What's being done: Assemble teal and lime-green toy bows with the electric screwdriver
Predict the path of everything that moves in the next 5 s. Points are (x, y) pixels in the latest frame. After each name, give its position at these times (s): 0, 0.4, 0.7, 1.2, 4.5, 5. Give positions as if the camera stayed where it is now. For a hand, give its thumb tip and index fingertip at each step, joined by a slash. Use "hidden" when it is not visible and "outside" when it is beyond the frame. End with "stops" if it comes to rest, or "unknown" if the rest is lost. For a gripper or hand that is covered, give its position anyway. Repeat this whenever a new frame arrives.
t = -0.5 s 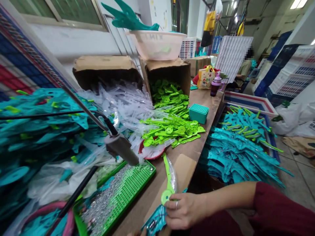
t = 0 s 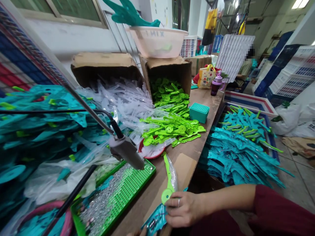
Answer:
teal bow half-shell with exposed inner wiring: (154, 223) (148, 227) outside outside outside outside
lime-green bow limb with clear blade: (170, 178) (167, 179) (162, 185) (162, 186) (153, 231) (153, 231)
right hand: (168, 226)/(169, 218) (171, 223)/(168, 219) stops

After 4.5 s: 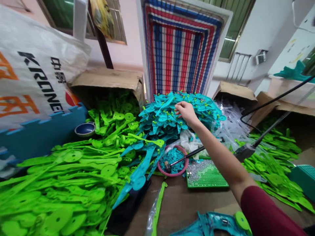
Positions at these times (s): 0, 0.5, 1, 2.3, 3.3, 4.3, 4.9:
teal bow half-shell with exposed inner wiring: (209, 223) (209, 223) (209, 223) (209, 223) (218, 222) (219, 221) (219, 220)
teal bow outer cover shell: hidden hidden (178, 106) (213, 201) (206, 186) stops
lime-green bow limb with clear blade: (156, 210) (156, 210) (163, 192) (153, 225) (164, 209) (161, 213) (160, 211)

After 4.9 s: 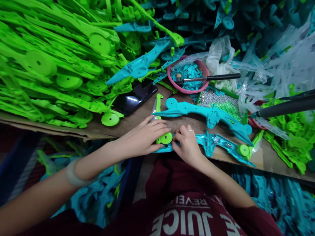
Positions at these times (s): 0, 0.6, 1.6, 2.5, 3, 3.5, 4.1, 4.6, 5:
teal bow half-shell with exposed inner wiring: (209, 142) (209, 142) (205, 142) (203, 139) (194, 133) (190, 134) (193, 134) (194, 136) (193, 137)
teal bow outer cover shell: (212, 116) (212, 116) (212, 116) (212, 116) (212, 116) (212, 116) (212, 116) (213, 113) (219, 119)
lime-green bow limb with clear blade: (253, 145) (253, 145) (253, 145) (253, 145) (265, 141) (255, 142) (243, 148) stops
left hand: (162, 144)/(171, 131) (162, 142)/(171, 132) (163, 142)/(170, 132) (173, 148)/(181, 143) (218, 153)/(221, 145) (220, 148)/(221, 143) (219, 149)/(221, 142) (220, 155)/(219, 147) (218, 154)/(215, 147)
right hand: (173, 141)/(174, 143) (174, 139)/(174, 142) (174, 140)/(173, 142) (220, 128)/(218, 129) (242, 154)/(238, 152) (231, 157)/(229, 152) (225, 124)/(225, 112) (227, 119)/(223, 108) (234, 127)/(230, 115)

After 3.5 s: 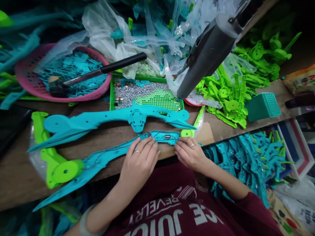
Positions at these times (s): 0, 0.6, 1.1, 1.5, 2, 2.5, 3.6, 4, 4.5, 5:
teal bow half-shell with exposed inner wiring: (140, 140) (140, 143) (139, 146) (140, 147) (134, 147) (144, 151) hidden hidden hidden hidden
teal bow outer cover shell: (137, 117) (138, 117) (133, 114) (134, 122) (120, 153) (134, 153) (145, 145) (139, 149) (146, 147) (153, 143)
gray electric screwdriver: (207, 56) (207, 56) (207, 56) (207, 56) (207, 56) (207, 56) (207, 56) (207, 56) (207, 56) (182, 33)
left hand: (158, 150)/(159, 144) (157, 153)/(159, 142) (160, 159)/(158, 150) (161, 156)/(157, 149) (165, 159)/(163, 154) (160, 162)/(163, 160) (165, 168)/(162, 157) (149, 162)/(148, 153) (149, 161)/(153, 154) (156, 159)/(159, 150)
right hand: (176, 152)/(174, 147) (158, 120)/(153, 106) (154, 114)/(145, 104) (157, 124)/(149, 110) (144, 149)/(132, 136) (156, 147)/(146, 136) (158, 144)/(158, 133) (168, 143)/(168, 131) (198, 149)/(199, 139) (147, 76)/(152, 61)

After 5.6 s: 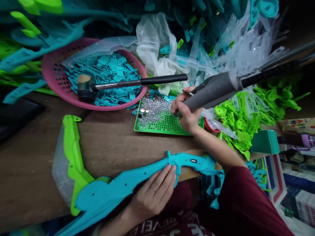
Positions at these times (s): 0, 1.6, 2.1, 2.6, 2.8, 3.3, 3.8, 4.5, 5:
teal bow outer cover shell: (170, 164) (169, 166) (165, 165) (170, 165) (171, 165) (171, 163) (174, 178) (173, 169) (173, 168)
gray electric screwdriver: (209, 93) (255, 224) (219, 223) (209, 104) (209, 102) (257, 170) (231, 123) (215, 94) (222, 94)
left hand: (170, 190)/(177, 176) (172, 194)/(181, 179) (169, 193)/(177, 185) (173, 194)/(180, 178) (173, 194)/(180, 178) (171, 184)/(177, 173) (179, 150)/(176, 144) (176, 190)/(181, 173) (169, 182)/(179, 172)
right hand: (179, 102)/(186, 91) (184, 198)/(202, 186) (167, 197)/(168, 193) (168, 109)/(176, 97) (169, 112)/(177, 100) (206, 163)/(213, 138) unknown

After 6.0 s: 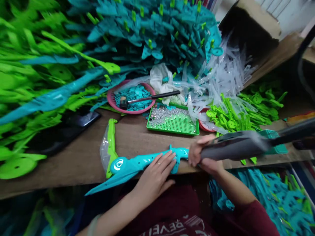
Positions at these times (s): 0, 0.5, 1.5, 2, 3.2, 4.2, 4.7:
gray electric screwdriver: (234, 147) (253, 131) (203, 99) (202, 99) hidden (189, 91) (193, 93)
small teal cover plate: hidden hidden hidden hidden (195, 152) (195, 150) (189, 153)
left hand: (173, 173)/(178, 160) (170, 103)/(169, 107) (168, 109)/(167, 110) (167, 107)/(167, 110) (193, 154)/(196, 154) (195, 154)/(197, 155) (191, 164)/(195, 157)
right hand: (201, 161)/(199, 142) (224, 134)/(228, 124) (189, 101)/(191, 102) (187, 102)/(187, 104) unknown

